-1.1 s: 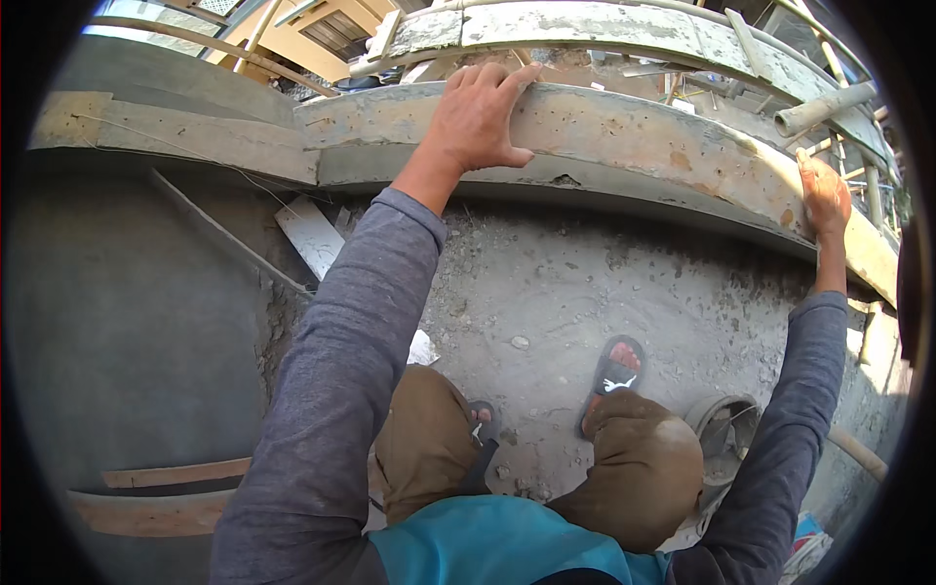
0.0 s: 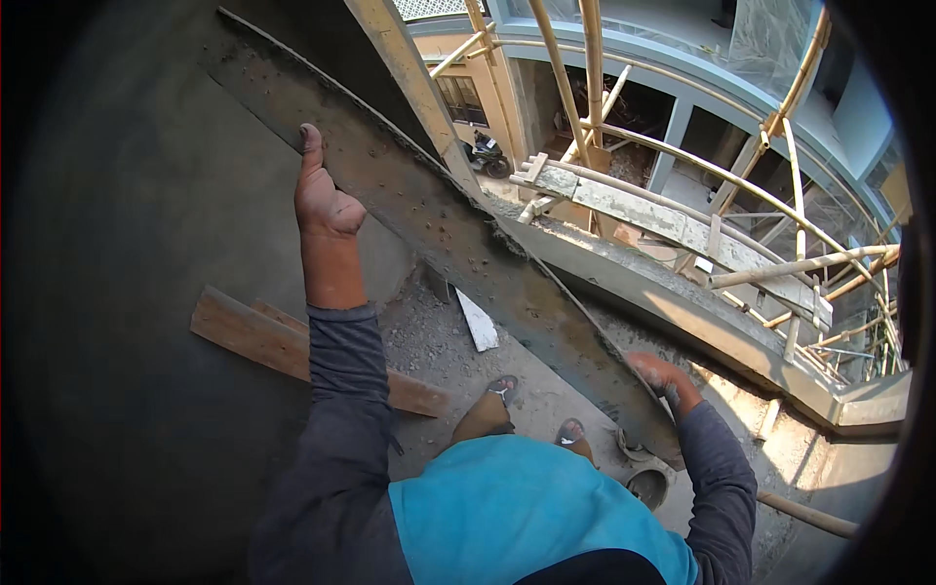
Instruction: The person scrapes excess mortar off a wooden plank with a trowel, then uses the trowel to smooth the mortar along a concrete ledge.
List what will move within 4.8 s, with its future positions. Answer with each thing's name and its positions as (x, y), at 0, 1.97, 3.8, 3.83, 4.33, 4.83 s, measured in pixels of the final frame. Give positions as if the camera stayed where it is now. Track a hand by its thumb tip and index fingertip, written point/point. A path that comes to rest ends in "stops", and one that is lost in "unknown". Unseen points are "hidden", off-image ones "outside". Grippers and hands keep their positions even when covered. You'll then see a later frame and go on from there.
long mortar-stained wooden plank: (446, 249) (468, 392) (354, 463) (355, 459) (349, 493) (384, 538)
steel trowel with wooden handle: hidden (689, 457) (672, 451) (666, 445) (597, 407) (560, 410)
left hand: (301, 120)/(332, 103) (257, 422)/(240, 411) (419, 466)/(373, 379) (418, 465)/(373, 380) (387, 513)/(338, 417) outside/(200, 533)
right hand: (614, 367)/(608, 367) (658, 464)/(669, 461) (659, 493)/(672, 491) (656, 485)/(669, 482) (605, 448)/(610, 428) (576, 446)/(578, 430)

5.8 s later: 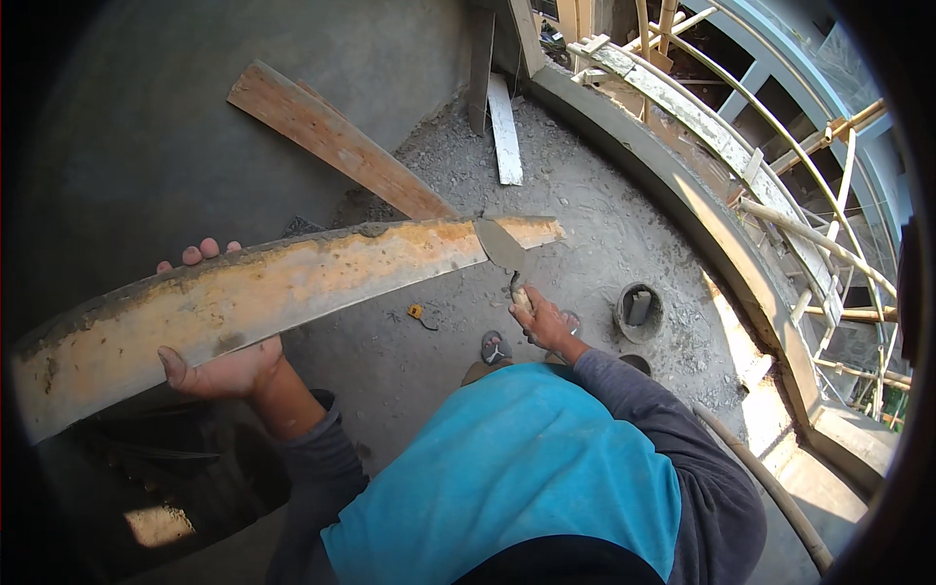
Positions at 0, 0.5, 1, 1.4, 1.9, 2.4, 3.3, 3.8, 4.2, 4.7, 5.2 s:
long mortar-stained wooden plank: (292, 284) (254, 277) (254, 267) (241, 259) (217, 251) (234, 238) (245, 249) (254, 286) (271, 281) (278, 292) (269, 288)
steel trowel with wooden handle: (506, 257) (440, 265) (436, 263) (352, 261) (220, 267) (129, 247) (139, 267) (414, 236) (465, 279) (475, 263) (288, 267)
left hand: (159, 354)/(168, 256) (248, 281)/(242, 232) (277, 266)/(265, 222) (262, 300)/(260, 229) (254, 278)/(264, 223) (243, 277)/(250, 228) (257, 260)/(255, 216) (266, 287)/(271, 268) (259, 289)/(260, 274) (266, 299)/(267, 274) (322, 293)/(332, 266)
right hand: (513, 305)/(522, 287) (458, 324)/(462, 302) (437, 319)/(445, 306) (377, 332)/(382, 303) (272, 347)/(270, 290) (194, 336)/(200, 271) (222, 348)/(204, 267) (439, 230)/(418, 251) (484, 321)/(483, 314) (488, 305)/(490, 282) (362, 343)/(344, 289)

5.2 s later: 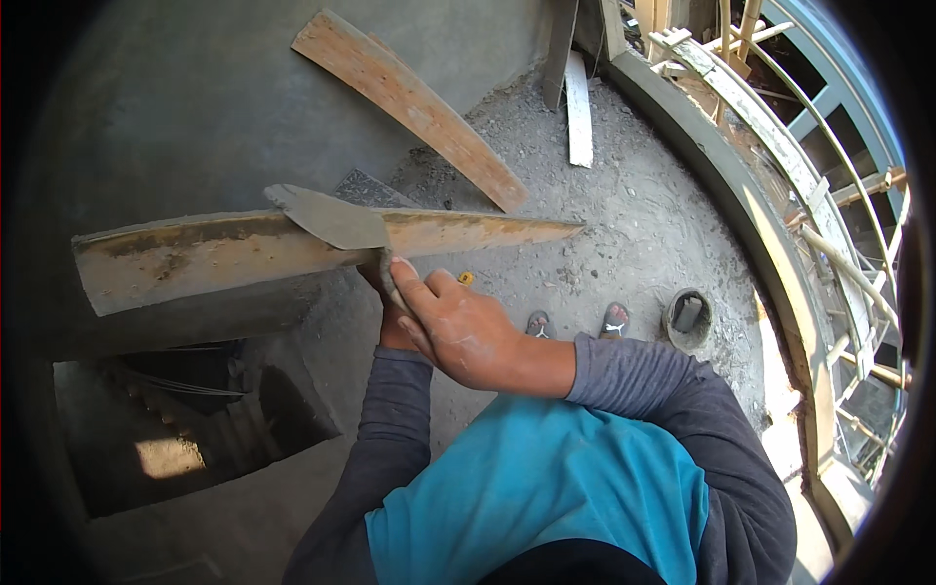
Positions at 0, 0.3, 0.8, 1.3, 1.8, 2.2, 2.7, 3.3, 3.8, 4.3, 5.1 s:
long mortar-stained wooden plank: (322, 246) (347, 238) (371, 298) (362, 308) (379, 306) (375, 311) (365, 299) (357, 307) (360, 283) (402, 271) (405, 269)
steel trowel with wooden handle: (348, 228) (529, 242) (471, 200) (442, 256) (580, 220) (610, 200) (443, 290) (506, 269) (600, 173) (631, 145) (599, 159)
left hand: (380, 256)/(392, 228) (380, 236)/(385, 217) (168, 382)/(180, 317) (301, 330)/(332, 315) (241, 380)/(251, 384) (236, 399)/(253, 394) (257, 382)/(264, 349) (256, 379)/(265, 380) (234, 419)/(240, 379) (249, 392)/(259, 362) (266, 381)/(277, 352)
right hand: (421, 318)/(410, 259) (527, 294)/(536, 263) (498, 264)/(507, 232) (497, 311)/(491, 275) (606, 273)/(603, 242) (616, 252)/(624, 222) (501, 322)/(486, 290) (566, 308)/(553, 271) (604, 228)/(617, 200) (629, 195)/(643, 165) (614, 211)/(620, 178)

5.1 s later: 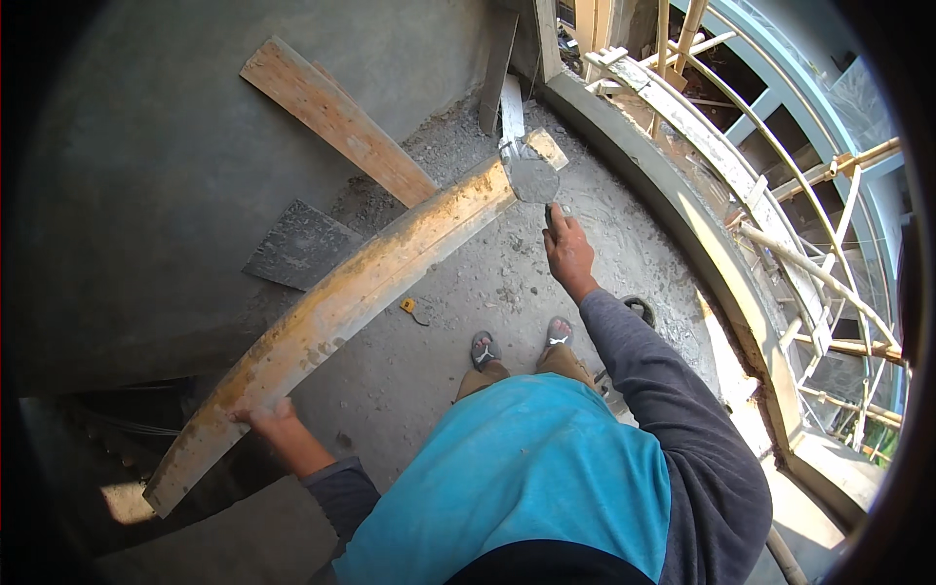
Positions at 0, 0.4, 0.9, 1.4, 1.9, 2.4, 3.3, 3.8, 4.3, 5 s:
long mortar-stained wooden plank: (351, 297) (345, 298) (336, 306) (321, 318) (269, 348) (267, 328) (248, 309) (267, 302) (266, 295) (271, 284)
steel trowel with wooden handle: (535, 181) (514, 195) (499, 202) (505, 214) (444, 254) (424, 253) (453, 259) (438, 268) (477, 268) (618, 293)
left hand: (223, 412)/(232, 383) (226, 408)/(235, 378) (231, 397)/(242, 367) (242, 374)/(254, 343) (279, 349)/(292, 331) (306, 326)/(306, 314) (279, 315)/(280, 305) (260, 317)/(269, 298) (252, 311)/(264, 283) (234, 290)/(282, 271)
right hand: (551, 230)/(557, 198) (534, 244)/(537, 211) (518, 254)/(518, 221) (510, 273)/(511, 237) (474, 307)/(470, 269) (469, 258)/(467, 247) (487, 296)/(481, 278) (449, 301)/(454, 315) (494, 288)/(490, 299) (614, 332)/(621, 331)

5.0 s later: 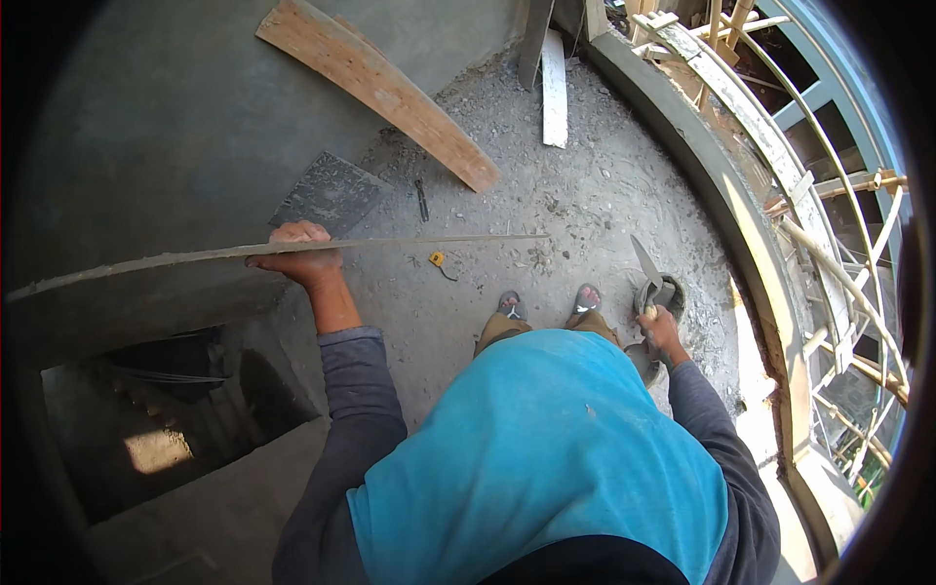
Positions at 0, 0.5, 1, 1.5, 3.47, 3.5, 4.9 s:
long mortar-stained wooden plank: (285, 247) (321, 123) (415, 32) (447, 61) outside outside (383, 55)
steel trowel with wooden handle: (648, 273) (676, 276) (674, 246) (646, 259) (617, 300) (624, 300) (706, 233)
left hand: (248, 254)/(295, 235) (295, 138)/(308, 119) (366, 13)/(371, 24) (416, 45)/(400, 48) outside outside (361, 84)/(345, 85)
right hand: (639, 314)/(646, 313) (660, 312)/(671, 312) (637, 257)/(649, 276) (602, 264)/(610, 284) (597, 297)/(601, 313) (604, 296)/(607, 314) (690, 246)/(692, 256)

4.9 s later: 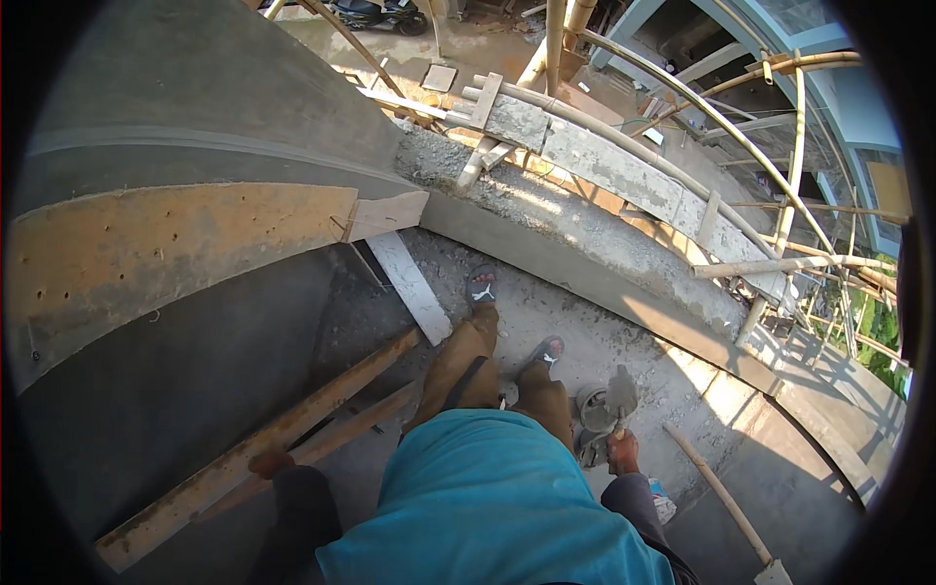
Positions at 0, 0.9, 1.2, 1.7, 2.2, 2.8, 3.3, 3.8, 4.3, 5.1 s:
steel trowel with wooden handle: (622, 399) (636, 361) (672, 340) (709, 320) (708, 315) hidden hidden (695, 325) (680, 376) (495, 317)
left hand: (266, 442)/(257, 451) (323, 436)/(328, 452) (460, 412)/(444, 408) (501, 380)/(484, 376) (511, 372)/(503, 366) (507, 377)/(494, 374) (504, 379)/(492, 374) (506, 392)/(500, 391) (501, 383)/(488, 390) (463, 396)/(444, 379)
right hand: (610, 431)/(614, 432) (622, 396)/(632, 397) (655, 380)/(661, 382) (695, 352)/(699, 356) (703, 342)/(709, 339) (698, 343)/(704, 339) (696, 345)/(702, 339) (689, 361)/(692, 355) (671, 399)/(676, 394) (492, 346)/(498, 343)

